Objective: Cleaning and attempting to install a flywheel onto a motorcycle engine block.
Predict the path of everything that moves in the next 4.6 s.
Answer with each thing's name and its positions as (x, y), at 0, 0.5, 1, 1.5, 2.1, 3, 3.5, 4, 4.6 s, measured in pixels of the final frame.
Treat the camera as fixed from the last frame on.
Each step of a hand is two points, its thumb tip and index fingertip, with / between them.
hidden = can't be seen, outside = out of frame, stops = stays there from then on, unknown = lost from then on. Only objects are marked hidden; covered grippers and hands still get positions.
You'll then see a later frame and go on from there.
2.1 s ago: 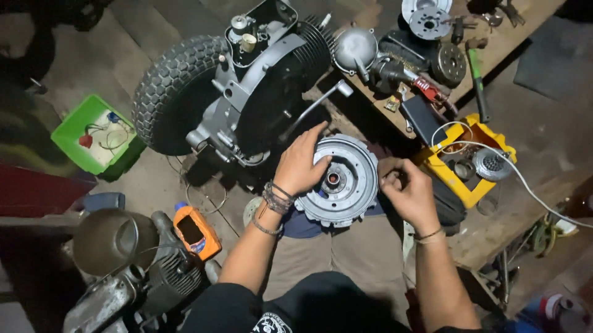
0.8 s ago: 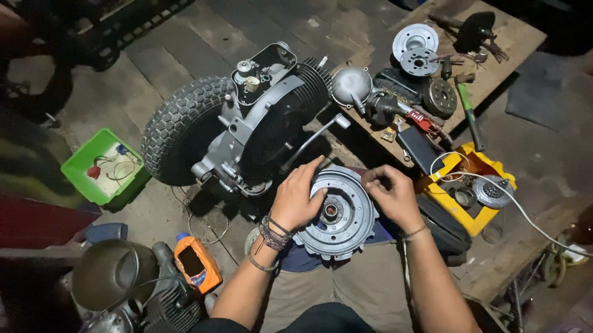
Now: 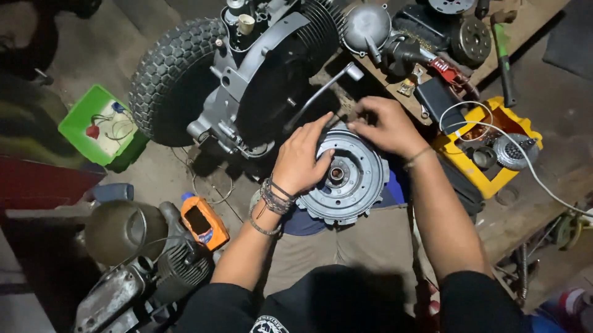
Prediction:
small yellow glue tube: (407, 87) (407, 87) (407, 87) (407, 87) (404, 80) (412, 123) (412, 166) (404, 171) (402, 174)
brown sandpaper piece: (355, 116) (373, 132) (373, 132) hidden hidden hidden hidden hidden hidden
right hand: (352, 129)/(356, 117) (390, 137)/(395, 127) (402, 84)/(419, 76) (403, 91)/(419, 83) (403, 88)/(429, 76) (405, 127)/(417, 115) (400, 161)/(407, 160) (398, 166)/(406, 166) (394, 171)/(400, 166)

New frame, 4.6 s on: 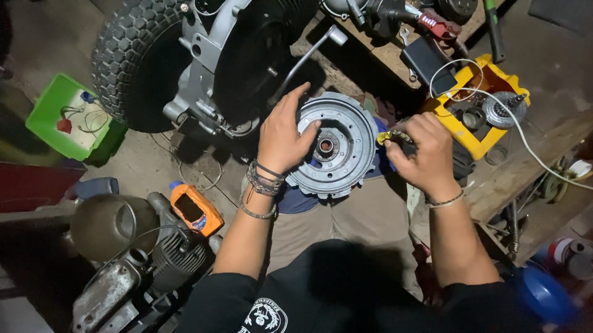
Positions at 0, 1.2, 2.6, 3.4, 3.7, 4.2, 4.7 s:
small yellow glue tube: (394, 137) (396, 108) (344, 84) (385, 54) (391, 46) (393, 41) (388, 46)
right hand: (386, 139)/(393, 133) (388, 111)/(403, 114) (343, 93)/(356, 86) (386, 63)/(391, 48) (390, 57)/(404, 19) (399, 42)/(405, 23) (392, 50)/(400, 28)

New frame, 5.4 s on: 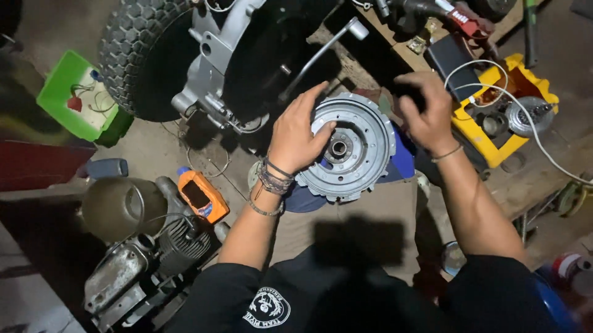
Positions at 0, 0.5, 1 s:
right hand: (401, 97)/(399, 79) (390, 147)/(392, 101) (365, 139)/(351, 92)

